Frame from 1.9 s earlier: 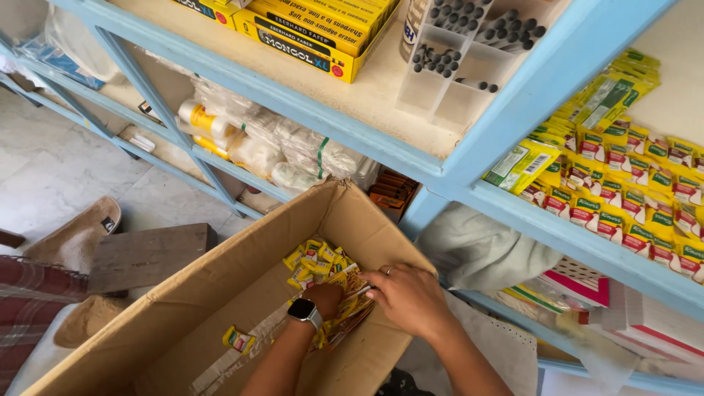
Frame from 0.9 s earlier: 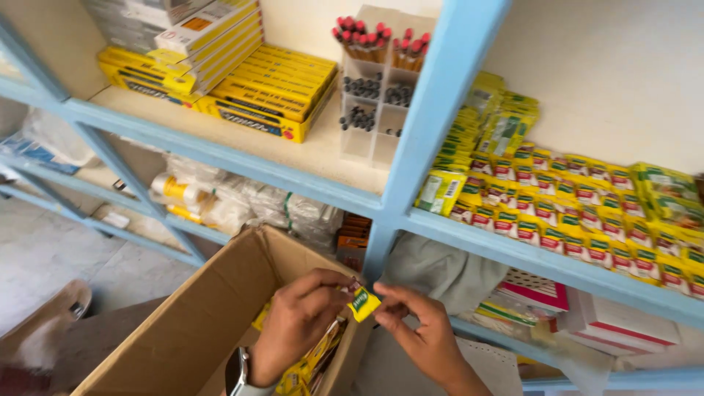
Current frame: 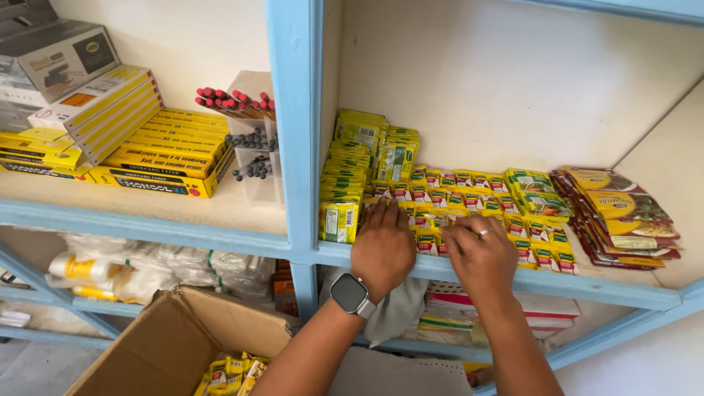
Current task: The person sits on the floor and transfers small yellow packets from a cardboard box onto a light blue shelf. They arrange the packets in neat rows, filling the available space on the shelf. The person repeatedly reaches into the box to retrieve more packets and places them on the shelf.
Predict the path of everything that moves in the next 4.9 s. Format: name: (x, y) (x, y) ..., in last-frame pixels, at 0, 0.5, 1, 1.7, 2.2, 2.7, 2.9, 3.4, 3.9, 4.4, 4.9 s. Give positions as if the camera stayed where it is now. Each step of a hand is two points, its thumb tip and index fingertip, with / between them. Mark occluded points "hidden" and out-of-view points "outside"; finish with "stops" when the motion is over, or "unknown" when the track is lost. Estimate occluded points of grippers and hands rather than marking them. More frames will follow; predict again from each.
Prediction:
small yellow Knorr packet: (443, 230) (424, 230) (422, 228) hidden hidden hidden hidden hidden hidden hidden hidden
small yellow Knorr packet: hidden hidden hidden hidden hidden hidden hidden hidden (326, 345) (506, 244) (469, 222)
left hand: (407, 232)/(400, 206) (411, 235)/(404, 209) (413, 234)/(405, 209) (335, 329)/(351, 308) outside outside outside outside (296, 389)/(311, 361) (449, 234)/(459, 209) (433, 222)/(432, 197)
right hand: (446, 232)/(449, 233) (429, 228)/(425, 225) (424, 226)/(422, 218) (385, 301)/(395, 296) outside outside outside outside (328, 389)/(335, 366) (498, 274)/(513, 249) (473, 219)/(476, 210)

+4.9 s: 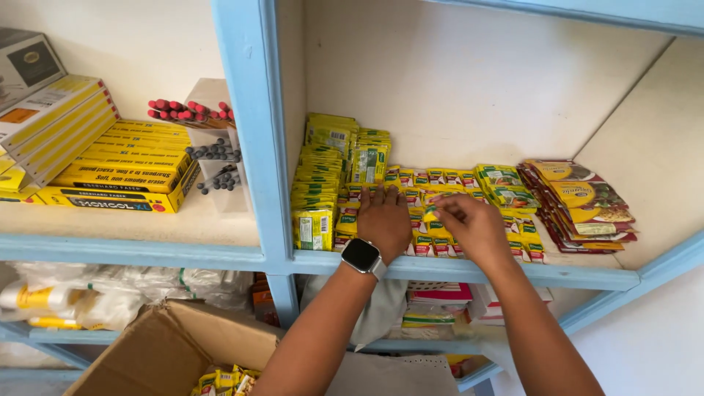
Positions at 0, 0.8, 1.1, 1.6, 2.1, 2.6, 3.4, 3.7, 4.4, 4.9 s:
small yellow Knorr packet: (435, 216) (414, 214) (417, 216) (417, 216) hidden hidden hidden hidden hidden hidden
left hand: (401, 218)/(399, 193) (399, 221)/(395, 191) (399, 219)/(396, 191) (400, 218)/(398, 193) (414, 208)/(411, 188) (290, 316)/(296, 298) outside outside outside (205, 379)/(205, 366)
right hand: (438, 212)/(441, 203) (417, 210)/(414, 204) (452, 208)/(450, 203) (440, 226)/(436, 220) (470, 215)/(469, 204) (413, 285)/(416, 276) outside outside outside outside

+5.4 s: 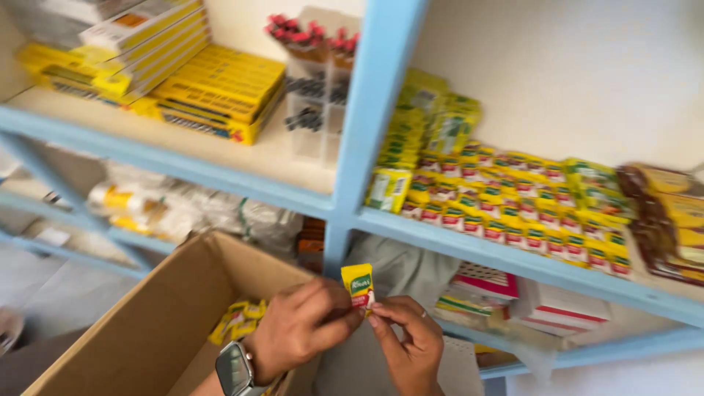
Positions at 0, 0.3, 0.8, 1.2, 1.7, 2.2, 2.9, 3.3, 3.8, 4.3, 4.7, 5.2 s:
small yellow Knorr packet: (359, 287) (464, 246) (493, 213) (491, 211) (492, 205) hidden hidden hidden hidden hidden hidden hidden
small yellow Knorr packet: hidden hidden hidden hidden hidden hidden hidden hidden hidden (285, 368) (440, 348) (550, 231)
left hand: (348, 323)/(358, 313) (438, 275)/(453, 265) (473, 223)/(486, 217) (476, 217)/(481, 186) (475, 221)/(485, 180) (413, 266)/(431, 240) (229, 351)/(228, 339) (254, 379)/(239, 352) (248, 375)/(237, 355) (265, 363)/(278, 352) (435, 325)/(454, 310) (496, 230)/(499, 209)
right hand: (372, 318)/(374, 307) (467, 275)/(477, 263) (502, 229)/(504, 222) (487, 232)/(496, 216) (478, 236)/(491, 211) (461, 276)/(486, 248) outside outside outside (317, 395)/(311, 384) (449, 364)/(452, 368) (552, 236)/(558, 235)

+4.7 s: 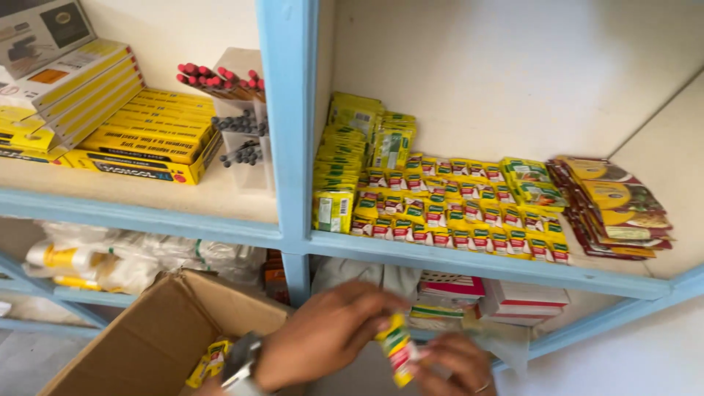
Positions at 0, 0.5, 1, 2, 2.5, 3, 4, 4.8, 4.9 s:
small yellow Knorr packet: (397, 349) (485, 223) (462, 223) (461, 221) hidden hidden hidden hidden hidden
small yellow Knorr packet: hidden hidden hidden hidden hidden hidden (214, 366) (360, 373) (407, 359)
left hand: (385, 326)/(401, 309) (439, 229)/(440, 208) (440, 229)/(441, 208) (443, 229)/(449, 195) (307, 324)/(332, 306) (199, 362)/(205, 350) (208, 377)/(208, 366) (356, 373)/(379, 340) (401, 335)/(420, 305)
right hand: (412, 363)/(413, 366) (487, 228)/(491, 226) (470, 233)/(470, 226) (468, 232)/(464, 217) (445, 288)/(445, 286) outside outside (379, 385)/(384, 383) (427, 366)/(428, 368)

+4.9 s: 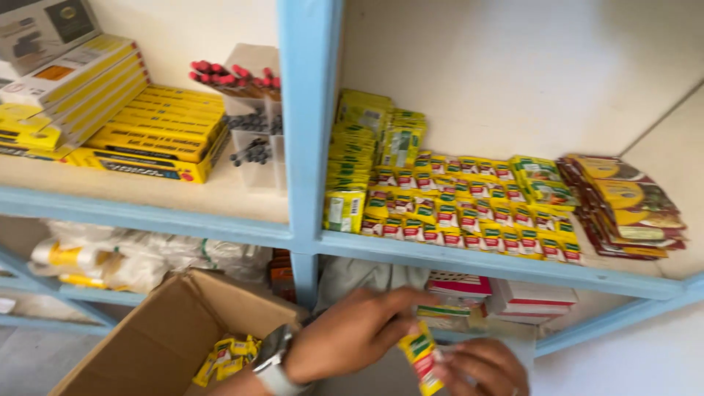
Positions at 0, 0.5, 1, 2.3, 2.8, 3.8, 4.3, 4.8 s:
small yellow Knorr packet: (422, 358) (502, 201) (468, 201) hidden hidden hidden hidden hidden
small yellow Knorr packet: hidden hidden hidden hidden hidden (247, 367) (418, 347) (552, 235)
left hand: (417, 335)/(434, 304) (457, 220)/(449, 192) (457, 217)/(448, 194) (273, 322)/(284, 300) outside/(208, 388) (227, 378)/(239, 355) (399, 340)/(427, 319) (480, 216)/(487, 199)
right hand: (441, 365)/(443, 367) (510, 207)/(513, 200) (478, 203)/(474, 197) (344, 348)/(332, 336) outside outside/(260, 393) (424, 373)/(428, 368) (544, 236)/(551, 232)

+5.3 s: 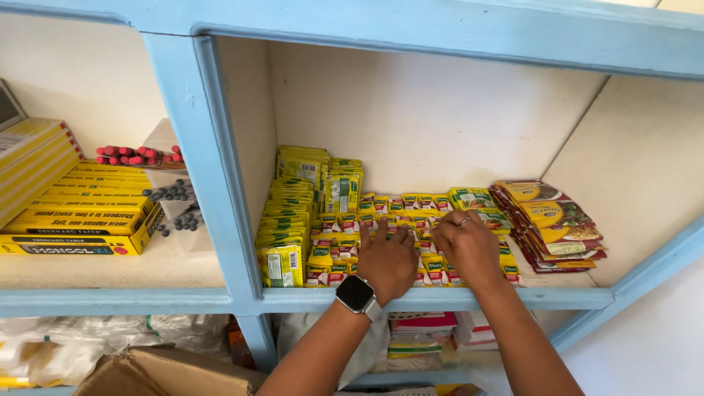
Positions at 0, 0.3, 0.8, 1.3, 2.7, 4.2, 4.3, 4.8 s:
left hand: (414, 253)/(409, 234) (417, 253)/(409, 234) (417, 251)/(410, 231) (422, 247)/(421, 224) outside outside/(214, 380) outside/(233, 373) outside/(371, 381)
right hand: (433, 232)/(436, 231) (437, 242)/(430, 236) (440, 241)/(428, 233) (449, 220)/(446, 203) outside outside outside outside

